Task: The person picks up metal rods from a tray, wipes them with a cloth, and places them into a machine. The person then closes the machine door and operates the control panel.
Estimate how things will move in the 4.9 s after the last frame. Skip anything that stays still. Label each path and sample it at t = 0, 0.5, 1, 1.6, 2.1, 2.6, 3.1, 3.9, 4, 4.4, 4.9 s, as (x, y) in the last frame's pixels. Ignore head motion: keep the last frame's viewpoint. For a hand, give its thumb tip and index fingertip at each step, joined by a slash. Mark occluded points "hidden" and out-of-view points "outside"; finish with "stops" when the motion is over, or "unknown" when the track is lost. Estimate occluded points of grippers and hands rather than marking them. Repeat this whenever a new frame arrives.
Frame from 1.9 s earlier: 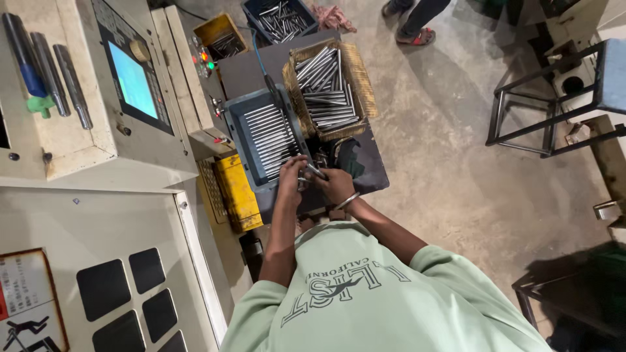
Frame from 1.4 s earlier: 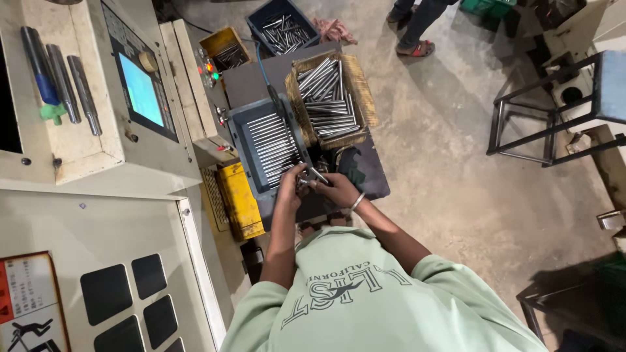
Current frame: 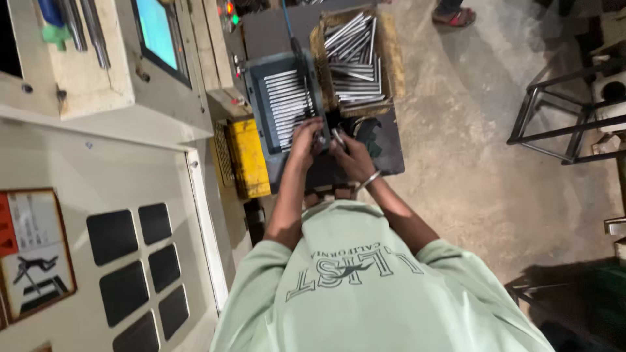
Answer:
shiny machined metal rods: (338, 139) (336, 145) (330, 144) (327, 146) (325, 148) (322, 155) (325, 161) (316, 159) (315, 159) (319, 153) (318, 161)
small U-shaped metal gauge: (320, 140) (321, 146) (315, 144) (313, 150) (314, 154) (313, 160) (314, 157) (308, 163) (309, 162) (307, 155) (309, 164)
left hand: (321, 122)/(323, 117) (327, 128)/(332, 121) (319, 124)/(323, 118) (313, 125)/(312, 117) (319, 136)/(319, 144) (321, 143)/(326, 141) (314, 141)/(314, 138) (315, 145)/(319, 142) (313, 144)/(318, 139) (305, 142)/(307, 139) (316, 149)/(321, 144)
right hand: (333, 145)/(334, 147) (324, 146)/(326, 153) (323, 149)/(322, 152) (319, 152)/(323, 159) (322, 153)/(320, 160) (317, 162)/(318, 160) (316, 163)/(315, 161) (312, 164)/(315, 159) (314, 163)/(316, 158) (314, 160)/(321, 160) (315, 168)/(315, 157)

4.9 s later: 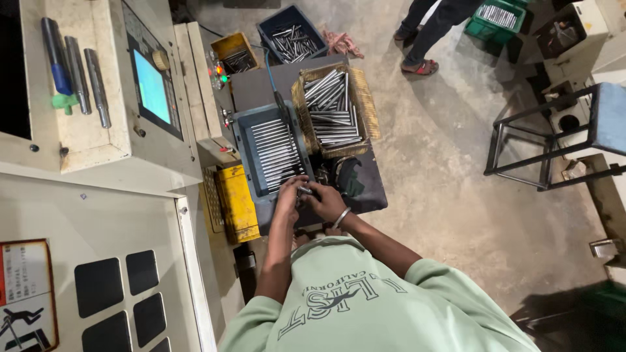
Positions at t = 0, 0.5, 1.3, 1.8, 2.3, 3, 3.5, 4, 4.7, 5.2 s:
left hand: (304, 180)/(308, 175) (306, 179)/(312, 176) (297, 182)/(304, 179) (301, 185)/(307, 181) (298, 184)/(304, 187) (299, 186)/(304, 188) (299, 185)/(304, 186) (296, 187)/(303, 185) (298, 187)/(302, 187) (302, 189)/(309, 186)

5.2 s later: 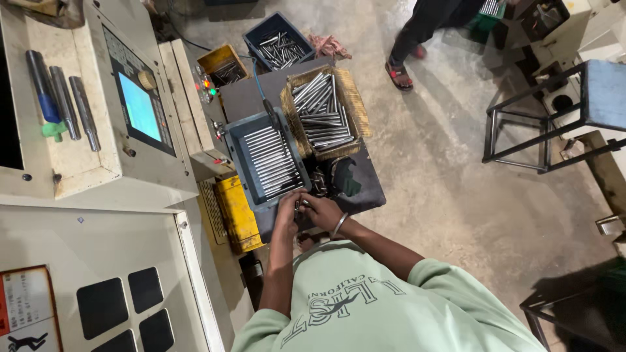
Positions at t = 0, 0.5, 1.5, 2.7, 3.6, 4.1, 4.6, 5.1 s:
shiny machined metal rods: (304, 202) (307, 202) (306, 204) (311, 206) (308, 211) (309, 211) (319, 197) (346, 203)
small U-shaped metal gauge: (297, 208) (296, 209) (299, 209) (300, 210) (296, 214) (300, 214) (294, 218) (289, 220)
left hand: (300, 190)/(307, 186) (298, 191)/(300, 197) (304, 187)/(307, 182) (308, 188)/(315, 189) (300, 196)/(304, 191) (308, 200)/(313, 196) (294, 201)/(292, 207) (292, 214)/(288, 207)
right hand: (301, 209)/(296, 196) (302, 207)/(303, 201) (305, 207)/(304, 198) (305, 211)/(305, 202) (302, 216)/(303, 208) (306, 218)/(306, 207) (311, 191)/(311, 193) (341, 194)/(342, 180)

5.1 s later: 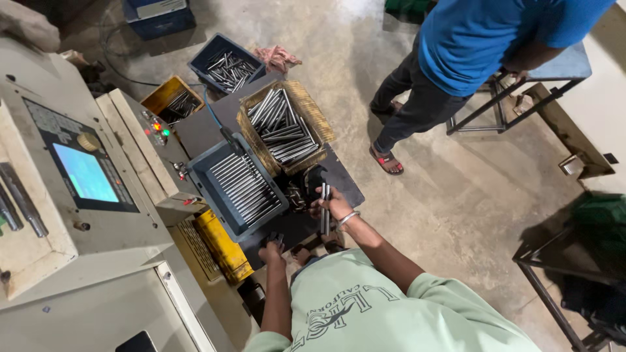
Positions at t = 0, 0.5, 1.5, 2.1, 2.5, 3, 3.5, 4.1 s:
shiny machined metal rods: (325, 208) (315, 207) (229, 201) (230, 199) (226, 193) hidden hidden hidden
brown patterned cloth: (296, 196) (296, 196) (296, 196) (296, 196) (296, 196) (296, 196) (305, 183) (302, 203)
dark green cloth: (315, 181) (315, 181) (315, 181) (315, 181) (315, 181) (315, 181) (321, 163) (326, 177)
left hand: (275, 232)/(269, 226) (274, 224)/(278, 221) (230, 271)/(238, 263) (231, 271)/(238, 266) (231, 273)/(238, 266) (232, 269)/(240, 262) (246, 237)/(260, 230) (294, 177)/(297, 160)
right hand: (318, 200)/(315, 187) (304, 203)/(300, 190) (228, 200)/(223, 199) (239, 204)/(225, 202) (230, 198)/(217, 194) (259, 199)/(256, 192) (309, 174)/(303, 168) (296, 195)/(295, 179)

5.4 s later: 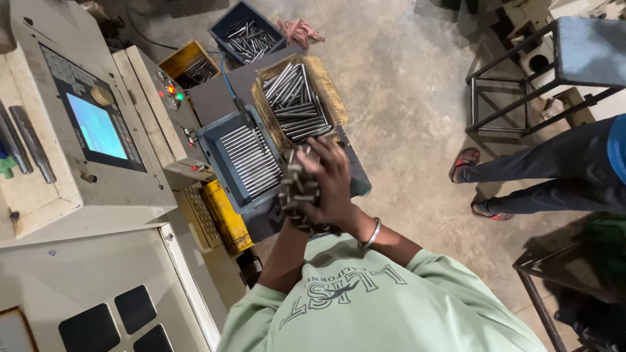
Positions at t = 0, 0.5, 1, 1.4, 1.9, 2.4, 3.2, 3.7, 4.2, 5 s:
brown patterned cloth: (298, 188) (352, 158) (246, 177) (230, 181) (348, 180) (339, 178) (344, 180) stops
dark green cloth: (350, 179) (342, 136) (297, 167) (257, 164) (359, 160) (352, 143) (346, 152) stops
left hand: (301, 166)/(320, 157) (305, 156)/(319, 142) (240, 173)/(253, 145) (231, 165)/(225, 143) (346, 172)/(338, 152) (318, 190)/(315, 189) (313, 217)/(314, 213) (307, 236)/(307, 231) (311, 238)/(310, 234) (320, 245)/(315, 241)
right hand: (299, 194)/(307, 162) (353, 134)/(358, 119) (260, 220)/(259, 171) (309, 186)/(304, 159) (330, 170)/(327, 149) (334, 160)/(354, 150) (293, 93)/(275, 71) (288, 95)/(281, 85) (302, 100)/(289, 91) (296, 89)/(298, 82)

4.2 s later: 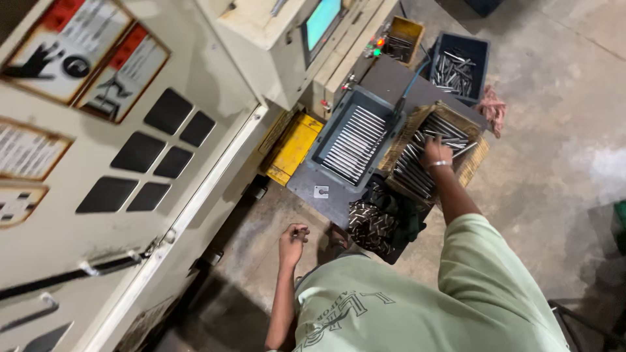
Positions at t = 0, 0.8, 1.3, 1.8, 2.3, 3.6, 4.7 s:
dull grey metal rods: hidden (436, 137) (276, 247) (236, 334) outside (240, 327) (226, 323)
left hand: (303, 228)/(306, 225) (301, 239)/(302, 233) (264, 258)/(276, 248) (216, 337)/(232, 315) outside outside outside
right hand: (424, 152)/(426, 136) (432, 141)/(440, 138) (271, 253)/(263, 241) (237, 345)/(227, 333) outside/(219, 349) (237, 316)/(229, 324) (230, 308)/(215, 302)

